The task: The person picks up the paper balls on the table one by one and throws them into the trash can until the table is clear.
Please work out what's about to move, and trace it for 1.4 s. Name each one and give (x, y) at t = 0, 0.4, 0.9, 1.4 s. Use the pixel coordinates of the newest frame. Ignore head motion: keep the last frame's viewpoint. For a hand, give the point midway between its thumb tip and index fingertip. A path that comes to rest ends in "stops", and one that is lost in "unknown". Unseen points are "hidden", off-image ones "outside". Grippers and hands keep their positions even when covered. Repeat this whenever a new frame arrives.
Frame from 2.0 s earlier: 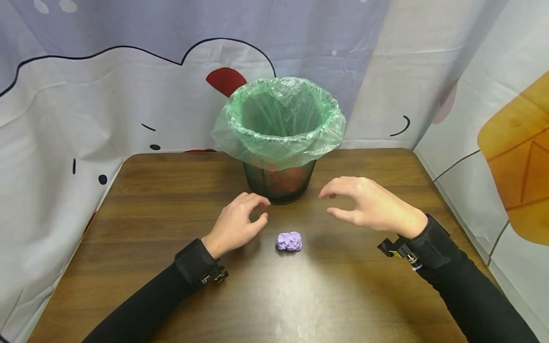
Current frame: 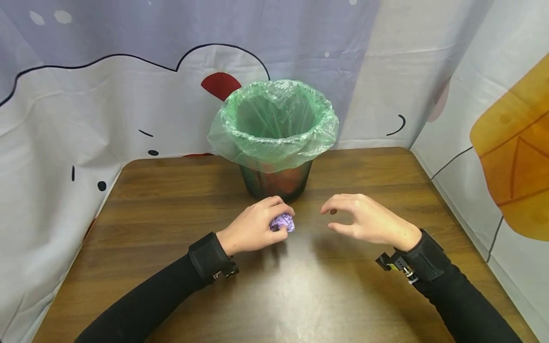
crumpled purple paper ball: (283, 224) (279, 197) (267, 147) (261, 109)
left hand: (285, 222) (284, 193) (271, 145) (264, 105)

